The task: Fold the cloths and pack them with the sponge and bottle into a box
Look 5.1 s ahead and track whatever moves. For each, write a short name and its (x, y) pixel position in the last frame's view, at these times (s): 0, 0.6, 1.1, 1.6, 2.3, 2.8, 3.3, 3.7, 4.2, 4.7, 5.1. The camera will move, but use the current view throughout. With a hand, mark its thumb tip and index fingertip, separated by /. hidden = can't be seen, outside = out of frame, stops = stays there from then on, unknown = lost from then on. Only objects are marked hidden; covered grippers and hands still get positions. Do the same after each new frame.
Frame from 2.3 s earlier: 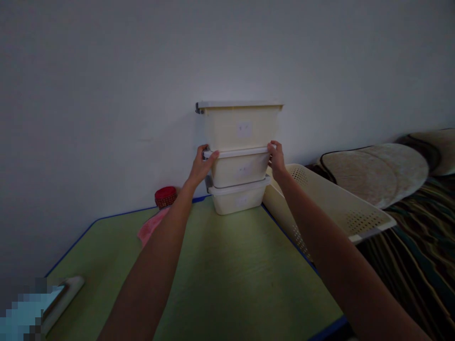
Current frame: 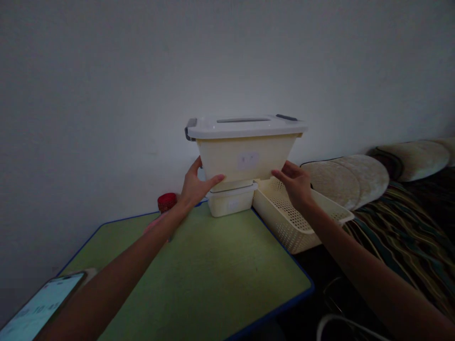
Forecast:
cream plastic storage box: (246, 159) (246, 241) (242, 254) (241, 259) (240, 256) (240, 256) (240, 255) (241, 255) (241, 256) (242, 255) (238, 240)
white box lid with grey handle: (245, 124) (243, 204) (236, 218) stops
left hand: (222, 174)/(211, 158) (221, 255)/(206, 226) (217, 268)/(206, 241) (216, 276)/(210, 244) (210, 218)/(204, 202) (209, 222)/(204, 203) (207, 221)/(203, 205) (203, 223)/(203, 207) (193, 224)/(197, 208) (191, 225)/(198, 208) (189, 213)/(197, 205)
right hand: (271, 170)/(272, 160) (272, 250)/(278, 236) (263, 260)/(268, 247) (264, 263)/(267, 250) (263, 209)/(260, 198) (269, 213)/(262, 200) (268, 212)/(264, 201) (268, 212)/(265, 201) (268, 212)/(264, 202) (268, 210)/(267, 204) (289, 224)/(287, 214)

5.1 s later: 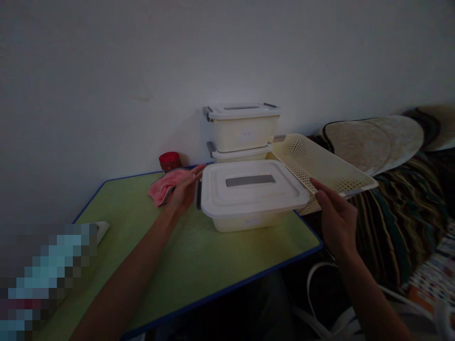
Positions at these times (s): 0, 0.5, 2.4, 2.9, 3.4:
white box lid with grey handle: (252, 184) (252, 184) (253, 111) (247, 107) (244, 106)
left hand: (198, 173)/(206, 166) (200, 173)/(208, 172) (214, 105)/(212, 99) unknown
right hand: (315, 191)/(314, 179) (306, 218)/(313, 198) (291, 128)/(299, 110) (280, 121)/(285, 103) (273, 119)/(282, 101)

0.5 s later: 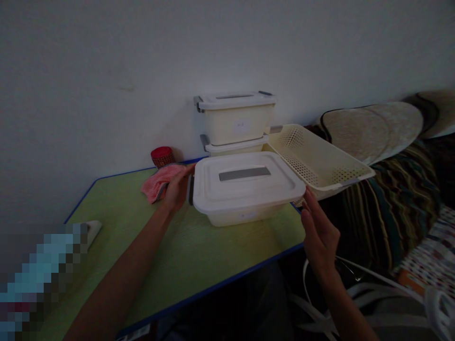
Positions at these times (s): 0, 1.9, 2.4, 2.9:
white box lid with grey handle: (246, 177) (246, 99) (240, 96) (237, 94)
left hand: (192, 168)/(201, 166) (205, 93)/(202, 88) unknown
right hand: (301, 211)/(308, 190) (287, 116)/(295, 97) (275, 109)/(281, 90) (268, 108)/(277, 87)

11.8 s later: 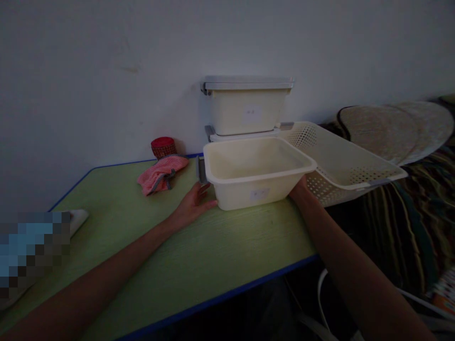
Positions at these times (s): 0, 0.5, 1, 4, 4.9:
left hand: (216, 202)/(211, 180) (218, 203)/(216, 184) (216, 206)/(214, 184) (218, 207)/(217, 185) (203, 192)/(206, 188)

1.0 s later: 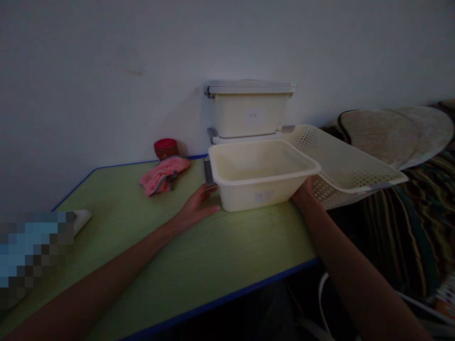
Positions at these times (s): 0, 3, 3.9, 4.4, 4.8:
left hand: (218, 207)/(216, 186) (221, 208)/(219, 186) (205, 194)/(208, 190) (173, 177)/(175, 168) (176, 185)/(177, 179)

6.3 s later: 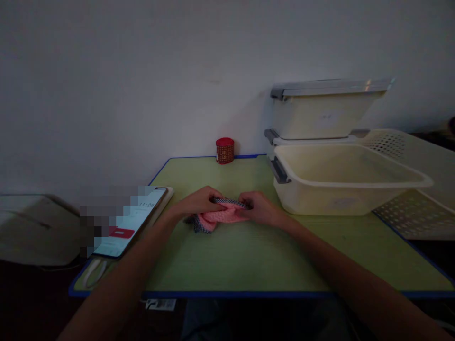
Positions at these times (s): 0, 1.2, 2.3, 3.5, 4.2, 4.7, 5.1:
pink cloth with grey trim: (220, 214) (216, 213) (231, 197) (230, 211) (231, 215) stops
left hand: (225, 208)/(224, 210) (205, 179)/(209, 181) (205, 211)/(202, 212) (224, 194)/(218, 181) (229, 197)/(226, 183) (230, 197)/(222, 181) (230, 197)/(222, 181)
right hand: (238, 212)/(244, 213) (247, 185)/(238, 188) (243, 227)/(254, 226) (232, 218)/(233, 196) (234, 206)/(240, 188) stops

